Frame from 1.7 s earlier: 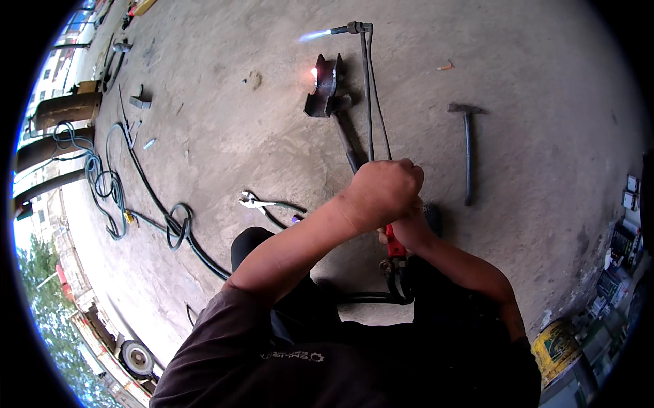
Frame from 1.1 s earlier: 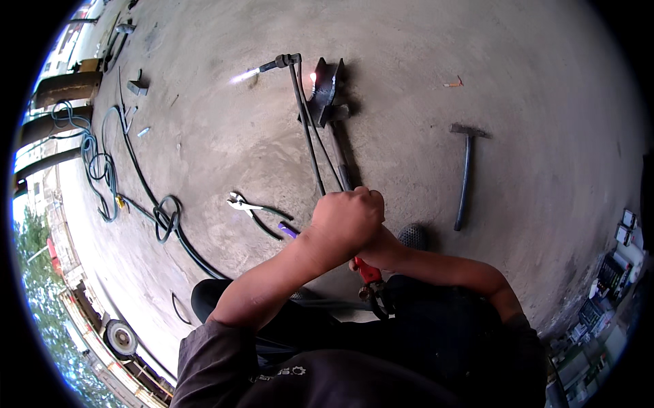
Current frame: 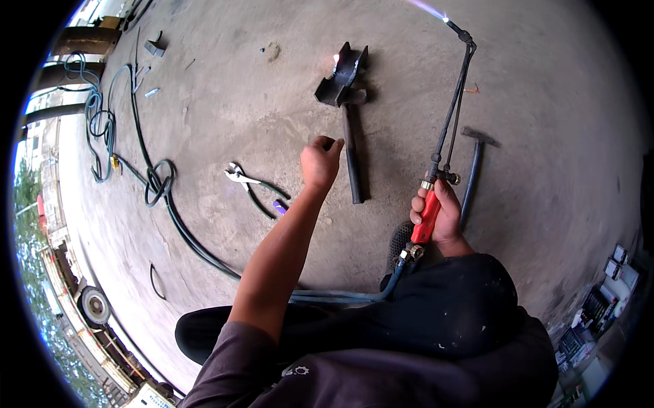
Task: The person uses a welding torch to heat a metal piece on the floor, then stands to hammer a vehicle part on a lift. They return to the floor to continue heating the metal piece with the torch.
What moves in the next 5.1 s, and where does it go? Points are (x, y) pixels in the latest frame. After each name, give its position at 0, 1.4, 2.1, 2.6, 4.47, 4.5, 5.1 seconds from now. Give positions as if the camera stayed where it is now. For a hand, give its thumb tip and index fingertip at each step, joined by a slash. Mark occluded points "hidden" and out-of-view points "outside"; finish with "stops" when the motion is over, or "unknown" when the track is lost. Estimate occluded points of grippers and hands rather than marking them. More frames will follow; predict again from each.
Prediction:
gas torch with red handle: (427, 214) (420, 212) (416, 212) (411, 209) (412, 201) (412, 201) (404, 202)
sledgehammer with black grip: (349, 143) (292, 131) (285, 109) (284, 114) (293, 143) (296, 142) (306, 133)
dark metal channel piece: (342, 75) (330, 72) (318, 67) stops
left hand: (340, 141)/(333, 146) (307, 170)/(300, 177) (288, 143)/(280, 149) (293, 150)/(288, 157) (286, 187)/(279, 187) (289, 186)/(282, 186) (297, 171)/(289, 172)
right hand: (443, 179)/(430, 186) (431, 179)/(418, 188) (426, 183)/(410, 174) (419, 173)/(405, 183) (418, 169)/(406, 175) (418, 169)/(406, 175) (401, 169)/(396, 177)

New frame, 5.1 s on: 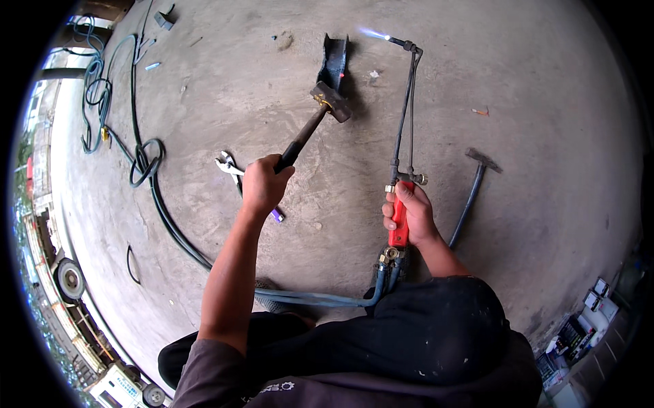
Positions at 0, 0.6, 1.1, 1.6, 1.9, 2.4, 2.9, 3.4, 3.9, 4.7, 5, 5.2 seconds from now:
gas torch with red handle: (400, 216) (393, 216) (397, 205) (397, 209) (397, 205) (395, 205) stops
sledgehammer with black grip: (306, 132) (317, 163) (312, 177) (317, 172) stops
left hand: (291, 171)/(282, 170) (306, 207)/(301, 203) (304, 223)/(293, 220) (405, 160)/(402, 142) (410, 160)/(402, 154) (412, 160)/(399, 157) (410, 160)/(398, 157) (409, 160)/(396, 159) stops
right hand: (401, 183)/(394, 190) (392, 183)/(385, 191) (387, 171)/(386, 180) (386, 174)/(381, 180) (385, 166)/(380, 173) (384, 166)/(381, 176) (384, 166)/(381, 175) (383, 164)/(381, 175) (378, 168)/(378, 175) stops

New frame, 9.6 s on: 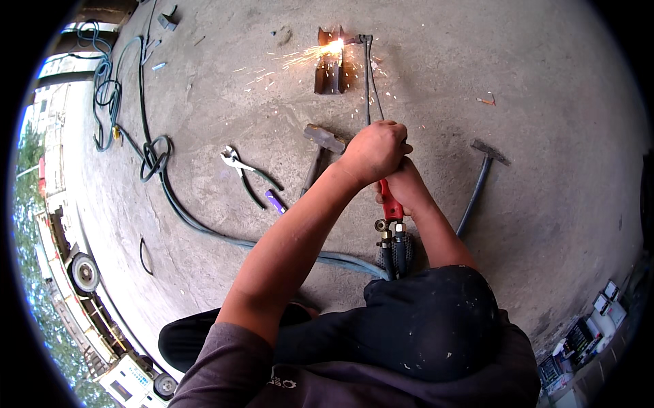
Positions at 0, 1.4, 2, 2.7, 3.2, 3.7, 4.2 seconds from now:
gas torch with red handle: (390, 200) (389, 201) (389, 200) (389, 200) (389, 199) (386, 197) (378, 191)

